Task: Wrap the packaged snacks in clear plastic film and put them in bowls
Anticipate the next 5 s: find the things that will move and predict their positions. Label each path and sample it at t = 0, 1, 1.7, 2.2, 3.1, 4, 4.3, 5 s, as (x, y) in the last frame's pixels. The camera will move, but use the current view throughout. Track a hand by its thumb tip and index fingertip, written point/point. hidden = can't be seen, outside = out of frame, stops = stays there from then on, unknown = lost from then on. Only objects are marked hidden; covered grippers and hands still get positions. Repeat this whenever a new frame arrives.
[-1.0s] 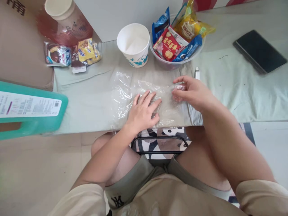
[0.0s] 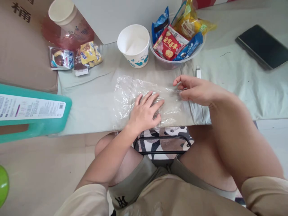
left hand: (158, 114)/(163, 102) (158, 113)/(164, 102) (158, 113)/(163, 102) (158, 113)/(164, 102) (150, 120)/(161, 110) stops
right hand: (182, 99)/(174, 87) (184, 95)/(179, 83) (179, 95)/(181, 82) (181, 91)/(184, 79) (181, 115)/(170, 100) (178, 109)/(181, 107) (180, 109)/(184, 106) (184, 115)/(174, 106)

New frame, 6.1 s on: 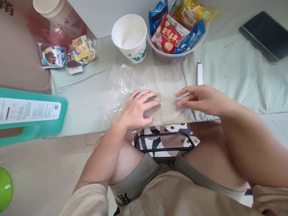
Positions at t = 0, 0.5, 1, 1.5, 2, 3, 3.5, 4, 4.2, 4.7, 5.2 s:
clear plastic film: (143, 98) (157, 98) (149, 104) (142, 100) (141, 97) (142, 97) (145, 102) (147, 103) (151, 105) (151, 103) (145, 98)
white utility knife: (200, 78) (200, 78) (200, 78) (200, 78) (200, 78) (200, 78) (200, 78) (200, 78) (200, 78) (198, 72) (197, 72)
left hand: (150, 116)/(160, 105) (136, 89)/(135, 87) (168, 91)/(162, 97) (170, 85)/(162, 89) (171, 91)/(162, 91) (163, 93)/(159, 96) (166, 96)/(161, 102) (158, 86)/(156, 93) (160, 94)/(163, 94) (161, 109)/(166, 110) (161, 113)/(162, 116)
right hand: (178, 107)/(176, 99) (183, 80)/(188, 77) (181, 87)/(178, 86) (174, 97)/(165, 90) (173, 96)/(168, 94) (173, 96)/(167, 98) (169, 97)/(163, 99) (166, 102)/(162, 104) (175, 89)/(171, 95) (181, 78)/(179, 82) (172, 93)/(175, 87)

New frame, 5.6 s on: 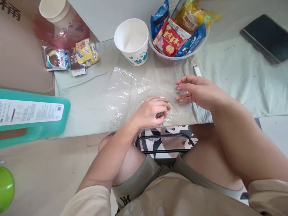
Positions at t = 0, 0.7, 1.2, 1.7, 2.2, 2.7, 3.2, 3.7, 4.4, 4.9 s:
clear plastic film: (146, 98) (148, 105) (151, 107) (151, 107) (154, 107) (150, 109) (150, 103) (150, 104) (146, 103) (145, 102)
left hand: (162, 114)/(163, 118) (163, 116)/(163, 119) (162, 122)/(161, 125) (162, 123)/(160, 126) (168, 111)/(163, 113) (179, 104)/(165, 107) (165, 96)/(166, 107) (168, 99)/(162, 109) (164, 104)/(158, 112) (164, 103)/(156, 111)
right hand: (175, 88)/(177, 84) (171, 101)/(166, 89) (169, 104)/(169, 95) (174, 98)/(180, 90) (179, 97)/(181, 89) (164, 103)/(169, 100) (165, 100)/(168, 100) (167, 99)/(168, 101) (173, 96)/(172, 101) (167, 99)/(167, 104)

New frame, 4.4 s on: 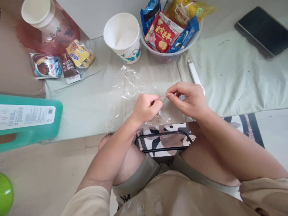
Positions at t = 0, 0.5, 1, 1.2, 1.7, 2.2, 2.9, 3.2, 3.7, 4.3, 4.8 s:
clear plastic film: (140, 102) (139, 102) (137, 101) (137, 102) (137, 102) (139, 107) (145, 107) (150, 105) (153, 102) (152, 98) (153, 98)
white utility knife: (196, 76) (196, 76) (196, 76) (196, 76) (196, 76) (196, 76) (196, 76) (196, 76) (192, 74) (192, 71) (192, 71)
left hand: (158, 103)/(153, 112) (158, 102)/(151, 111) (154, 102)/(146, 110) (154, 101)/(147, 111) (154, 96)/(140, 107) (151, 101)/(142, 109) (174, 120)/(158, 115) (164, 105)/(153, 111) (163, 105)/(152, 111) (155, 94)/(141, 104) (156, 94)/(142, 104)
right hand: (167, 94)/(167, 99) (162, 98)/(162, 102) (161, 99)/(162, 101) (160, 100)/(159, 103) (158, 102)/(161, 101) (165, 96)/(165, 99) (164, 97)/(167, 86) (172, 96)/(175, 84) (189, 79)/(189, 75) (188, 87)/(188, 82) (185, 89)/(188, 84)

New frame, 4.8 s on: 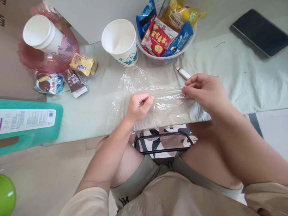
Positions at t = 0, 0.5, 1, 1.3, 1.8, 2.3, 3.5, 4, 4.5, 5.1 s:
clear plastic film: (151, 101) (150, 101) (151, 101) (154, 100) (155, 97) (150, 92) (153, 97) (148, 101) (141, 110) (130, 110)
left hand: (153, 97)/(139, 107) (154, 97)/(140, 107) (150, 94)/(139, 105) (124, 81)/(120, 83) (124, 75)/(117, 69) (114, 78)/(114, 81) (112, 81)/(117, 87) (116, 89)/(108, 94) (104, 105)/(91, 110) (99, 104)/(93, 110)
right hand: (181, 91)/(185, 86) (173, 86)/(178, 84) (176, 82)/(181, 81) (178, 79)/(183, 79) (190, 73)/(196, 67) (170, 84)/(177, 85) (186, 80)/(188, 85) (178, 93)/(174, 88) (180, 109)/(170, 106) (138, 103)/(136, 91)

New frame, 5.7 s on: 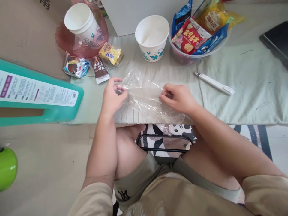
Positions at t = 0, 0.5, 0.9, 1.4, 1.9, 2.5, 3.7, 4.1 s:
clear plastic film: (146, 101) (165, 92) (174, 87) (179, 82) (176, 100) (176, 92) (178, 89) (177, 79)
left hand: (127, 92)/(121, 81) (153, 68)/(150, 64) (171, 88)/(170, 83) (169, 87)/(166, 77) (165, 87)/(164, 88) (165, 87)/(164, 83) (163, 82)/(158, 80) (158, 76)/(155, 72)
right hand: (160, 97)/(165, 98) (173, 99)/(176, 98) (188, 85)/(186, 84) (189, 83)/(188, 81) (191, 88)/(193, 93) (183, 85)/(193, 65) (191, 85)/(190, 87) (184, 91)/(186, 90)

